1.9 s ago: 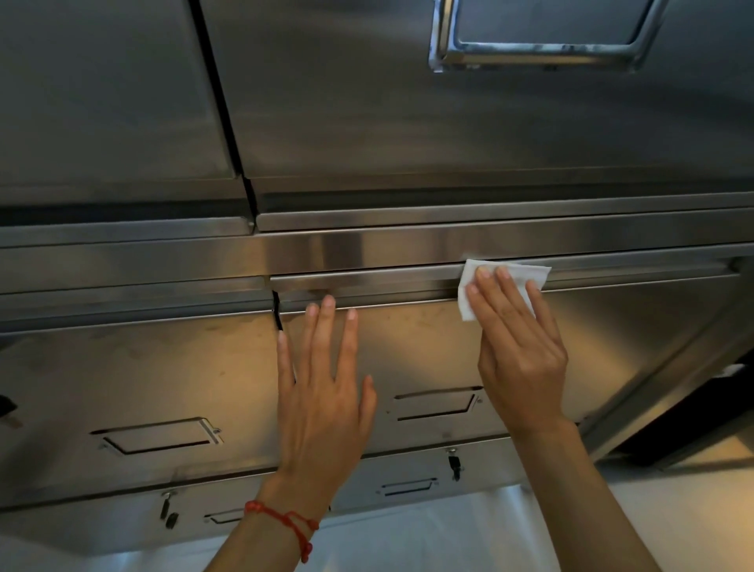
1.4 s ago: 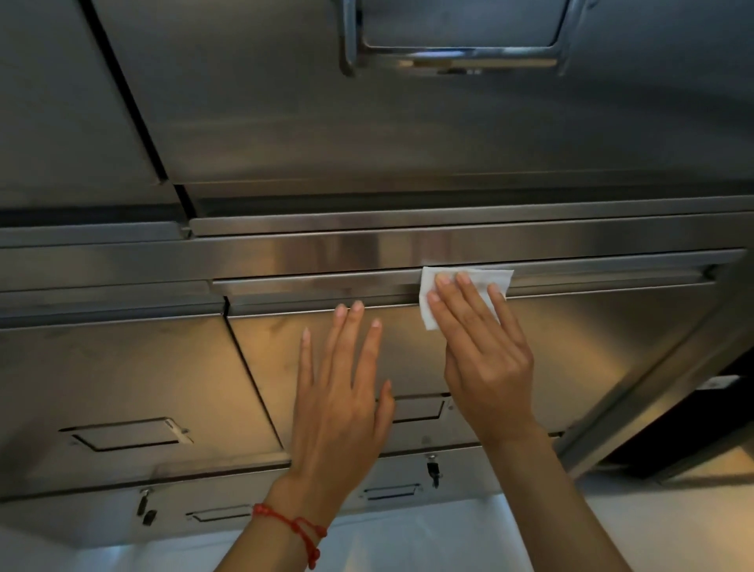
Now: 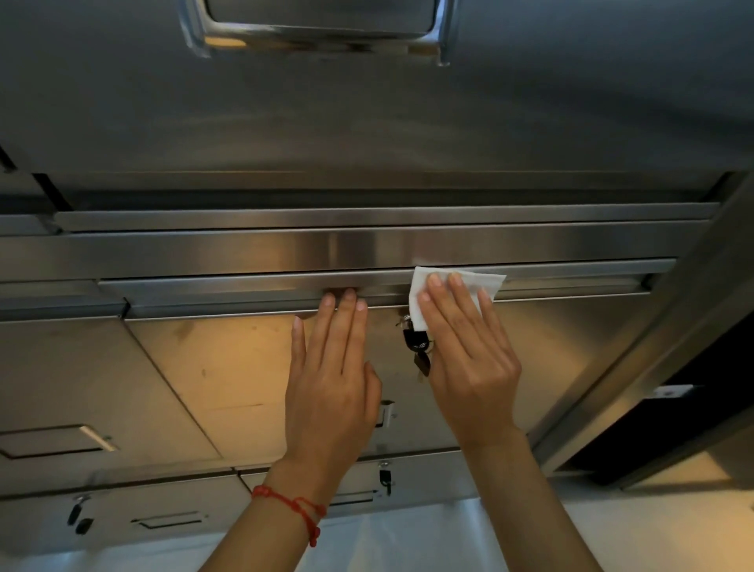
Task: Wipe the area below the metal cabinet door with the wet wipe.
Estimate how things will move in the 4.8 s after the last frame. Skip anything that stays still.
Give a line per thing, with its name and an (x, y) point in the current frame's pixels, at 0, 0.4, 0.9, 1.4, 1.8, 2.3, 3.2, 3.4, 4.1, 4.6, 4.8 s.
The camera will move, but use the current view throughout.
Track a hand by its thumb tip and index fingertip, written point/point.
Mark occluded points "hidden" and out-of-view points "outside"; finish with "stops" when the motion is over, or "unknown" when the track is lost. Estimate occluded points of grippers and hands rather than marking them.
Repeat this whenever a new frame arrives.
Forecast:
white wet wipe: (454, 296) (462, 297) (460, 294) (449, 292) (448, 297) (459, 298) (515, 291) (488, 295) (510, 292) (527, 291) (540, 288)
left hand: (361, 354)/(354, 298) (359, 356)/(354, 298) (366, 356)/(353, 300) (374, 354)/(353, 299) stops
right hand: (434, 311)/(429, 286) (443, 310)/(436, 287) (436, 310)/(431, 286) (427, 307)/(420, 281) (427, 312)/(420, 286) (450, 309)/(433, 286) (504, 308)/(490, 280) (477, 308)/(461, 286) (494, 311)/(484, 284) (516, 305)/(503, 282) (528, 305)/(515, 282)

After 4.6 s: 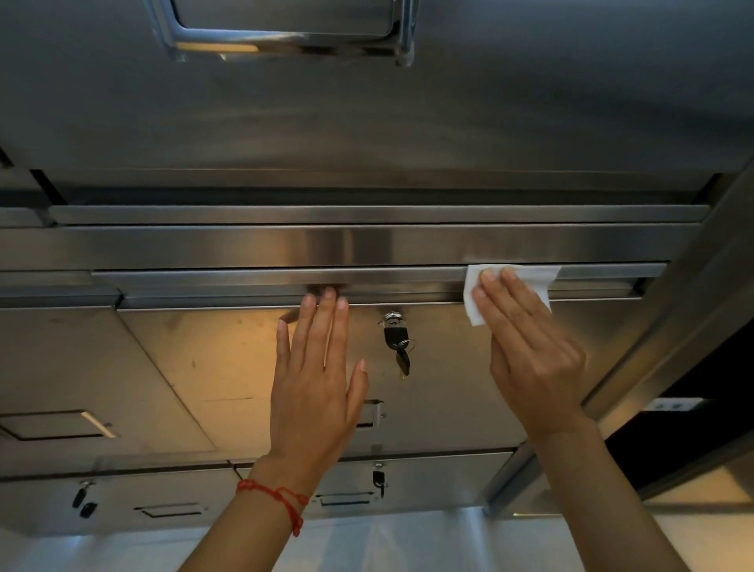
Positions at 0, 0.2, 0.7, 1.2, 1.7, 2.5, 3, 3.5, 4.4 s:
white wet wipe: (509, 292) (522, 290) (524, 291) (548, 288) (557, 287) (563, 285) (568, 286) (558, 287) (570, 295)
left hand: (356, 351)/(337, 296) (358, 348)/(337, 297) (358, 350)/(337, 296) (360, 349)/(337, 295) (361, 346)/(337, 295) (358, 350)/(337, 295) (359, 349)/(337, 295) (358, 351)/(337, 295) (414, 361)/(395, 305)
right hand: (499, 307)/(484, 283) (511, 307)/(496, 283) (509, 306)/(496, 282) (533, 305)/(526, 276) (541, 304)/(533, 277) (548, 304)/(542, 276) (552, 305)/(545, 278) (544, 307)/(535, 278) (561, 314)/(545, 287)

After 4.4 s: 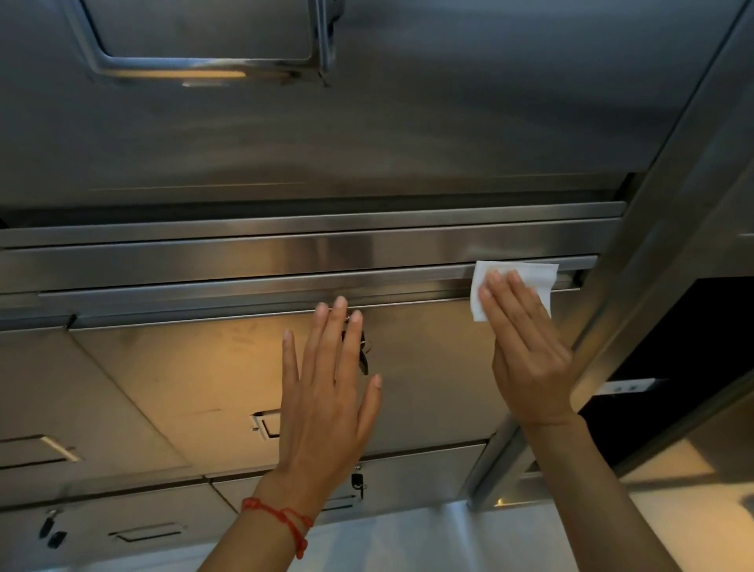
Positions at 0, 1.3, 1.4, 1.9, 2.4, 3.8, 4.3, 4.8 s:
white wet wipe: (512, 289) (532, 280) (542, 279) (568, 278) (573, 278) (485, 286) (552, 279) (580, 279)
left hand: (370, 361)/(351, 308) (435, 353)/(416, 299) (434, 352)/(417, 300) (434, 351)/(417, 298) (437, 350)/(418, 297) (436, 353)/(417, 300) stops
right hand: (506, 307)/(490, 283) (518, 295)/(508, 272) (529, 294)/(521, 271) (548, 294)/(546, 271) (557, 293)/(548, 272) (474, 301)/(455, 280) (539, 293)/(529, 271) (566, 295)/(558, 272)

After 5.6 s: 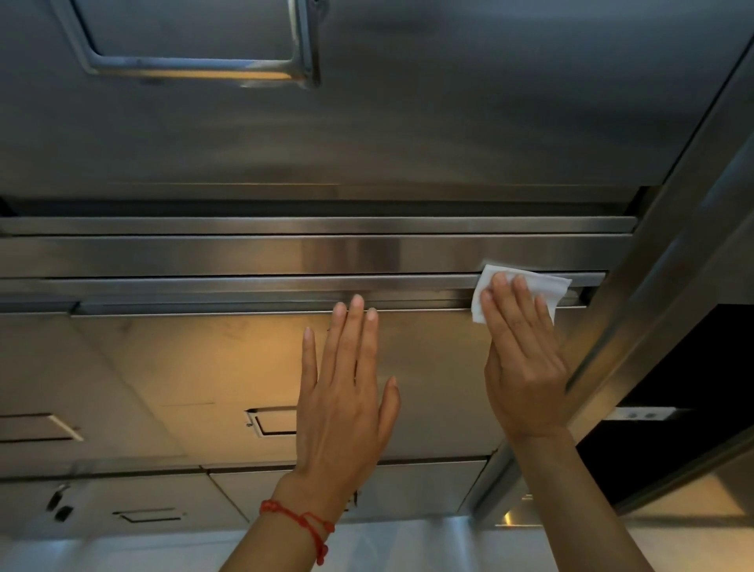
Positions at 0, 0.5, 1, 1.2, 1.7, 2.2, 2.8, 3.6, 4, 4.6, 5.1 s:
white wet wipe: (518, 295) (457, 295) (388, 297) (365, 298) (410, 296) (477, 298) (401, 301) (340, 299) (317, 300) (262, 300) (211, 299)
left hand: (386, 368)/(365, 308) (341, 367)/(317, 310) (317, 365)/(297, 309) (314, 366)/(297, 310) (315, 366)/(296, 310) (317, 364)/(297, 309) (302, 370)/(288, 311) (268, 372)/(258, 313) (244, 370)/(230, 314) (175, 361)/(161, 307) (166, 364)/(153, 309)
right hand: (508, 313)/(495, 287) (445, 311)/(432, 286) (372, 312)/(362, 287) (347, 312)/(335, 287) (399, 312)/(383, 288) (472, 316)/(453, 287) (390, 316)/(377, 289) (329, 318)/(312, 290) (299, 319)/(289, 292) (252, 317)/(232, 290) (203, 317)/(174, 289)

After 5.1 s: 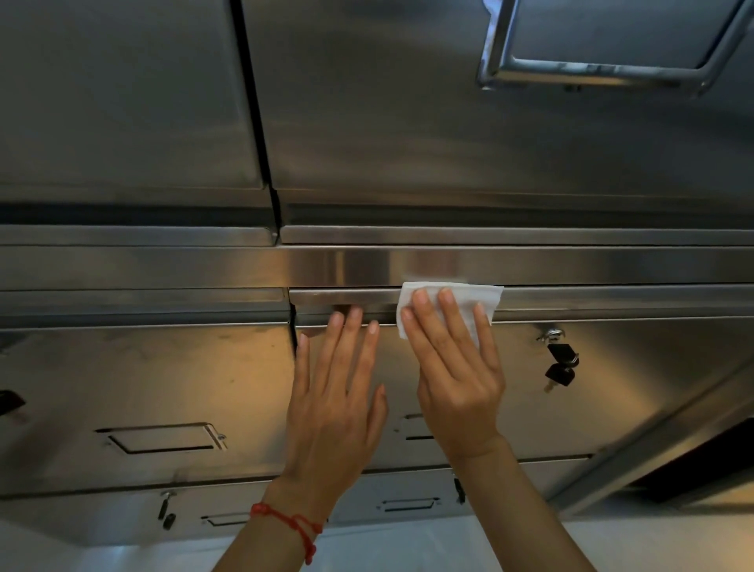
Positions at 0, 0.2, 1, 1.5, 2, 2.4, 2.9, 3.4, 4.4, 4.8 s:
white wet wipe: (447, 310) (442, 311) (422, 309) (501, 310) (532, 314) (481, 332) (390, 333) (332, 335) (263, 331) (267, 317)
left hand: (375, 375)/(365, 318) (372, 376)/(362, 319) (367, 378)/(362, 319) (371, 381)/(359, 322) (373, 384)/(362, 322) (352, 401)/(341, 333) (289, 408)/(275, 342) (250, 403)/(233, 338) (138, 401)/(124, 334) (144, 390)/(130, 328)
right hand: (424, 327)/(413, 299) (422, 327)/(407, 301) (404, 326)/(388, 298) (488, 327)/(470, 299) (519, 333)/(503, 303) (476, 349)/(456, 319) (380, 351)/(361, 321) (328, 353)/(309, 325) (256, 354)/(225, 320) (267, 337)/(232, 304)

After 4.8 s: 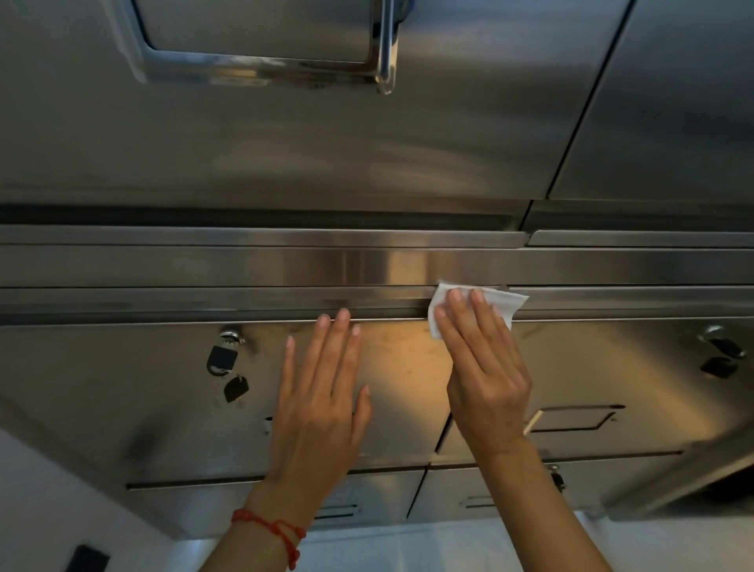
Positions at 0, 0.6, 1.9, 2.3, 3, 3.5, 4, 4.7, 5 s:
white wet wipe: (474, 311) (459, 312) (480, 310) (471, 312) (416, 314) (461, 311) (423, 312) (366, 311) (387, 312)
left hand: (362, 377)/(350, 321) (361, 373)/(352, 318) (360, 376)/(352, 318) (361, 377)/(354, 317) (360, 376)/(354, 317) (359, 377)/(352, 318) (356, 377)/(344, 318) (321, 373)/(300, 315) (322, 374)/(299, 315)
right hand: (463, 331)/(447, 300) (456, 328)/(437, 295) (478, 330)/(462, 296) (476, 329)/(457, 297) (418, 326)/(392, 300) (458, 324)/(437, 297) (426, 326)/(400, 297) (369, 327)/(339, 296) (395, 326)/(363, 295)

